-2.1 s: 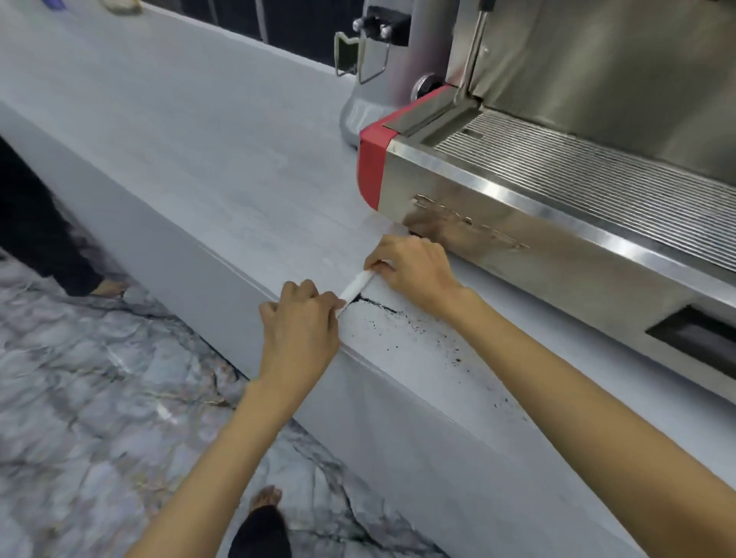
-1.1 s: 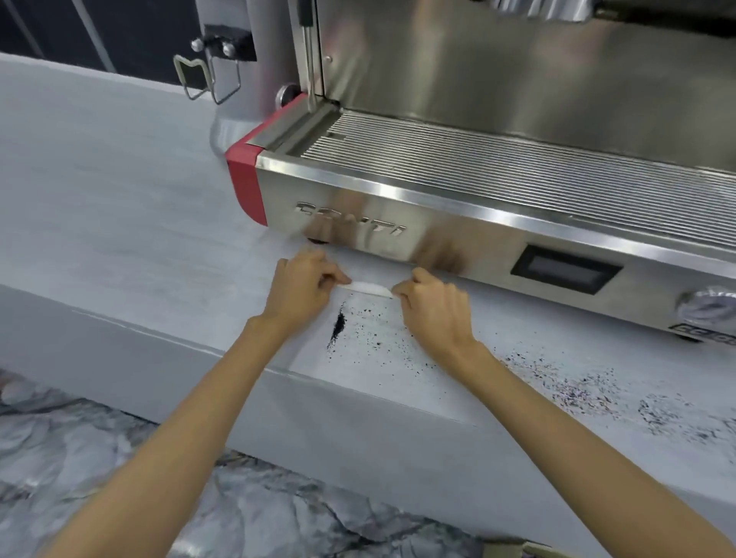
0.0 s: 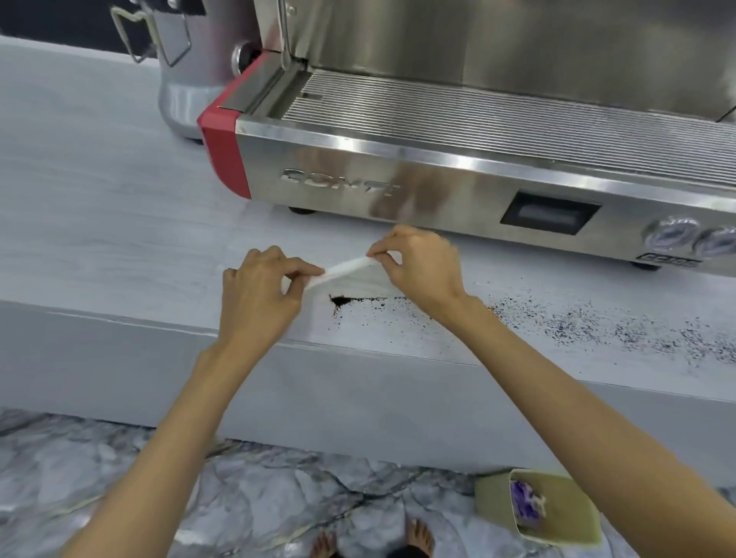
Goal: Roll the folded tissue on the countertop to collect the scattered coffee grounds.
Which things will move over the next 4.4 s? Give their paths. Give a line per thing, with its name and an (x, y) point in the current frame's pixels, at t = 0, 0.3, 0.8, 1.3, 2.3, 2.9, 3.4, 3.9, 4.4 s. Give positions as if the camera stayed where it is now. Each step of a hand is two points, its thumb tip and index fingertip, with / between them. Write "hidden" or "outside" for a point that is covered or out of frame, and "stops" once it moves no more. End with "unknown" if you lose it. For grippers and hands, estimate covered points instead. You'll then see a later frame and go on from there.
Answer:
folded white tissue: (343, 270) (305, 293) (393, 294) (463, 298) (499, 281) (504, 290) (474, 288) (425, 315) (510, 315)
dark coffee grounds: (342, 301) (342, 301) (401, 301) (467, 307) (476, 308) (474, 317) (482, 326) (482, 326) (523, 326)
left hand: (303, 271)/(322, 267) (280, 319)/(293, 309) (391, 318)/(384, 304) (462, 319)/(455, 305) (466, 263)/(477, 266) (474, 277)/(482, 279) (442, 286)/(453, 284) (414, 345)/(420, 335) (525, 343)/(514, 331)
right hand: (378, 248)/(366, 250) (319, 256)/(310, 261) (393, 261)/(381, 266) (465, 264)/(451, 269) (538, 272)/(522, 273) (545, 275)/(526, 277) (509, 271)/(498, 272) (430, 279)/(418, 284) (497, 279)/(485, 287)

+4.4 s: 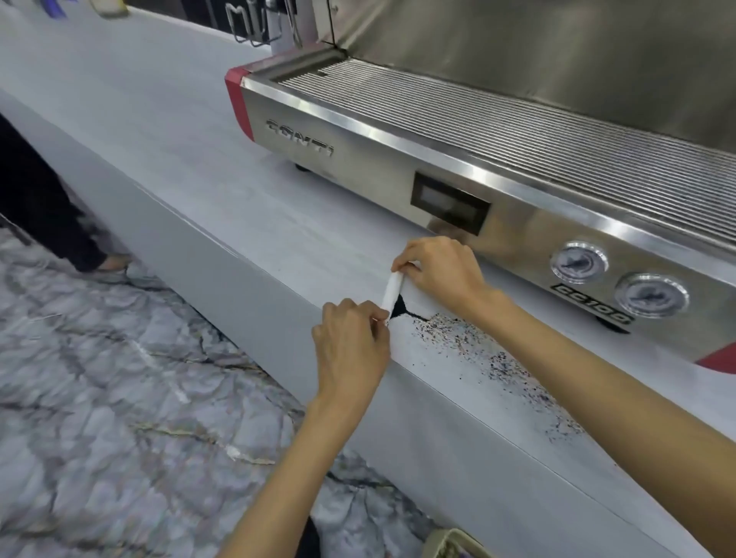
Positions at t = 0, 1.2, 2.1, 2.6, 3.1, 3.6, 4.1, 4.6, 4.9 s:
folded white tissue: (392, 293) (282, 237) (435, 289) (500, 292) (480, 309) (463, 292) (439, 298) (410, 286) (426, 296)
dark coffee grounds: (400, 308) (419, 326) stops
left hand: (376, 313)/(383, 305) (249, 251)/(266, 243) (393, 288)/(412, 281) (473, 266)/(472, 263) (450, 279)/(464, 286) (432, 266)/(447, 272) (407, 274)/(421, 280) (372, 275)/(386, 281) (384, 279)/(402, 282)
right hand: (402, 261)/(392, 265) (304, 214)/(293, 217) (479, 269)/(466, 267) (556, 305)/(546, 307) (531, 323)/(516, 318) (511, 294)/(498, 292) (485, 302)/(478, 300) (449, 276)/(440, 275) (467, 292)/(460, 291)

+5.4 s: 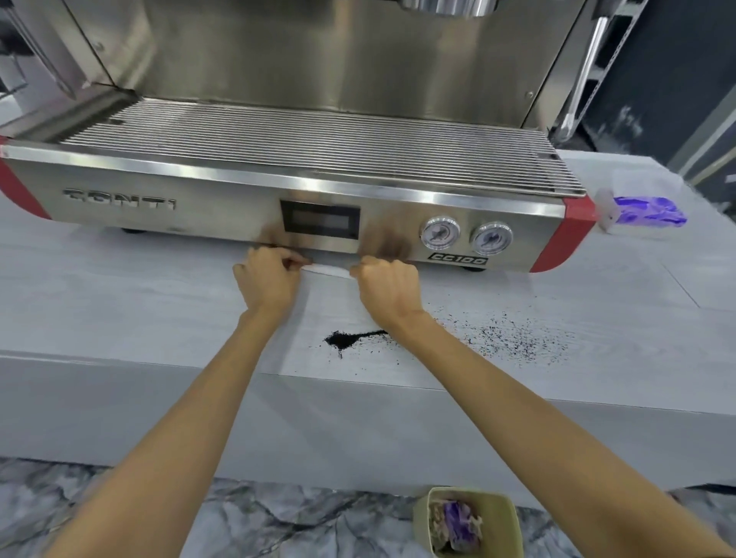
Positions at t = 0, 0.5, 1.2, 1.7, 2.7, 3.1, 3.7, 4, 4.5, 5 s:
folded white tissue: (328, 272) (335, 319) (348, 334) (440, 334) (474, 287) (483, 331) (498, 324) (512, 308) (517, 290) (536, 312)
dark coffee grounds: (342, 341) (342, 341) (358, 338) (444, 337) (473, 342) (477, 348) (478, 345) (485, 346) stops
left hand: (288, 258)/(305, 256) (289, 318)/(310, 315) (334, 364)/(340, 348) (434, 359)/(434, 342) (441, 270)/(442, 269) (448, 316)/(457, 321) (465, 316)/(473, 318) (481, 301)/(483, 297) (490, 286)/(491, 282) (504, 302)/(507, 299)
right hand: (376, 272)/(359, 272) (367, 296)/(359, 298) (348, 298)/(343, 305) (440, 296)/(431, 302) (518, 283)/(504, 283) (527, 321)/(515, 323) (537, 316)/(527, 317) (550, 297)/(540, 297) (553, 278)/(536, 279) (575, 300)/(563, 300)

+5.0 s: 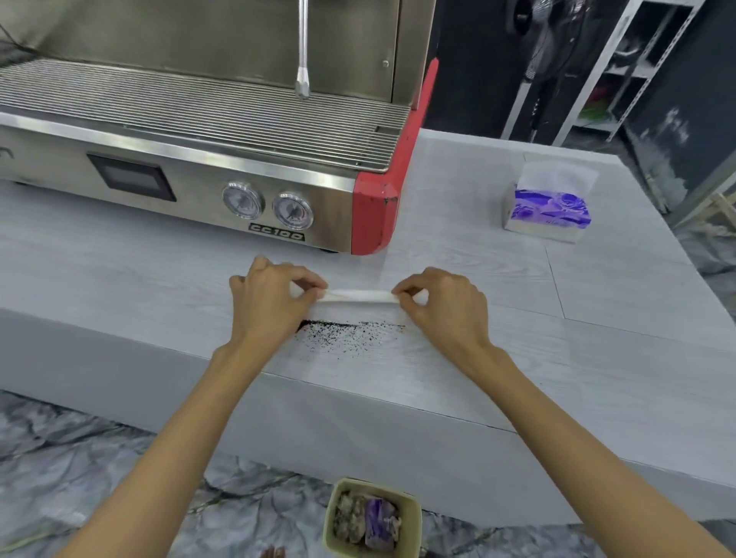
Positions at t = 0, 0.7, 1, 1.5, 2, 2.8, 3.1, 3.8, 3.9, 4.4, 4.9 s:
folded white tissue: (358, 297) (312, 296) (211, 304) (268, 316) (333, 329) (336, 335) (383, 348) (416, 308) (417, 315) (422, 310) (417, 343)
dark coffee grounds: (311, 326) (311, 326) (311, 326) (289, 326) (345, 336) (354, 340) (394, 352) (413, 362) stops
left hand: (322, 282)/(325, 280) (272, 287)/(277, 285) (166, 317)/(184, 306) (244, 343)/(260, 333) (309, 352)/(322, 338) (313, 362)/(325, 348) (363, 374)/(375, 358) (380, 304)/(396, 300) (379, 308)/(397, 306) (386, 302)/(403, 299) (382, 333)/(396, 332)
right hand: (403, 290)/(393, 289) (364, 281)/(350, 283) (252, 269)/(239, 272) (284, 278)/(272, 284) (347, 290)/(339, 295) (347, 293)/(338, 298) (395, 312)/(385, 316) (460, 295)/(446, 295) (461, 304)/(447, 304) (467, 299)/(457, 298) (462, 335)/(450, 336)

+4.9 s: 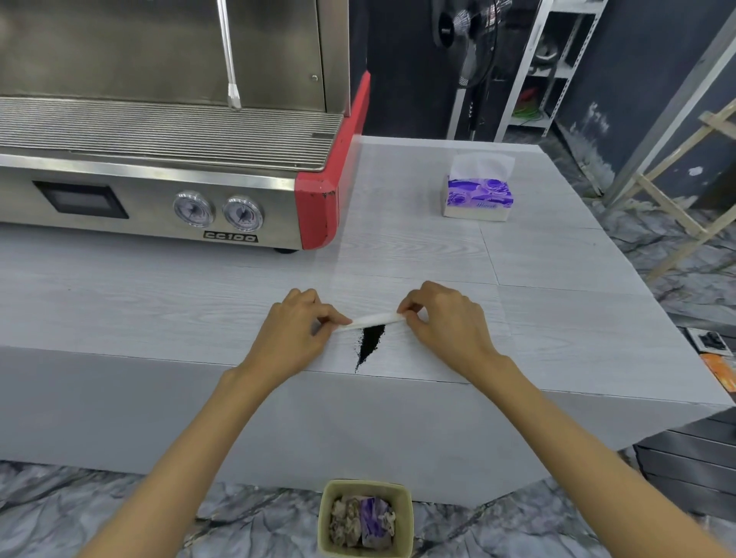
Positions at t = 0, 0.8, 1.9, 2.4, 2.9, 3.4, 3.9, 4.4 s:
folded white tissue: (371, 321) (368, 323) (370, 317) (380, 326) (378, 338) (385, 336) (379, 362) (379, 373)
dark coffee grounds: (369, 341) (371, 342) (385, 345) (384, 347) (379, 360) (383, 359) (378, 381) hidden
left hand: (338, 316)/(351, 315) (339, 345)/(353, 339) (338, 331)/(355, 320) (341, 325)/(358, 322) (335, 333)/(353, 332) (347, 325)/(365, 327) (340, 345)/(357, 349) (335, 360)/(352, 361)
right hand: (410, 308)/(401, 312) (383, 295)/(376, 299) (396, 289)/(390, 293) (418, 313)/(409, 315) (420, 326)/(408, 326) (432, 327)/(418, 325) (428, 358)/(417, 356) (427, 365)/(418, 363)

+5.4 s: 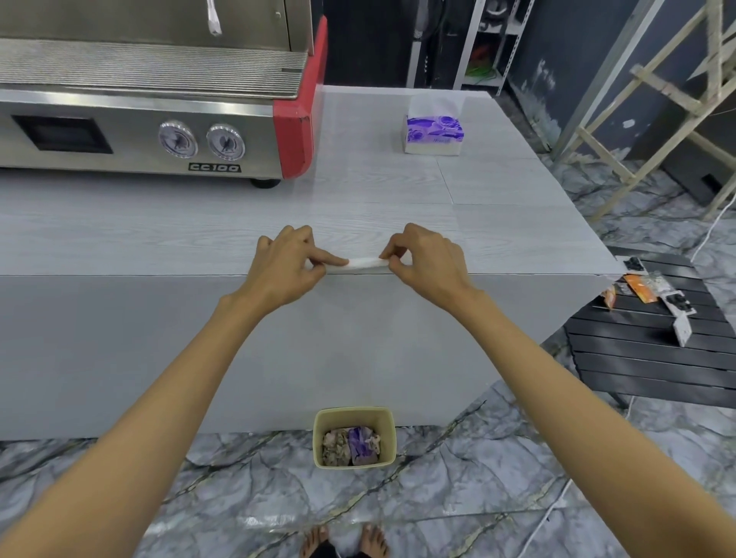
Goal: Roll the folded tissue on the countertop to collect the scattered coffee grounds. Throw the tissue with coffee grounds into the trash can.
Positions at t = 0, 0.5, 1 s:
folded white tissue: (362, 265) (375, 271) (365, 316)
left hand: (320, 256)/(346, 252) (334, 269)/(359, 262) (331, 318)/(329, 306)
right hand: (394, 255)/(385, 257) (407, 259)/(394, 263) (405, 309)/(400, 307)

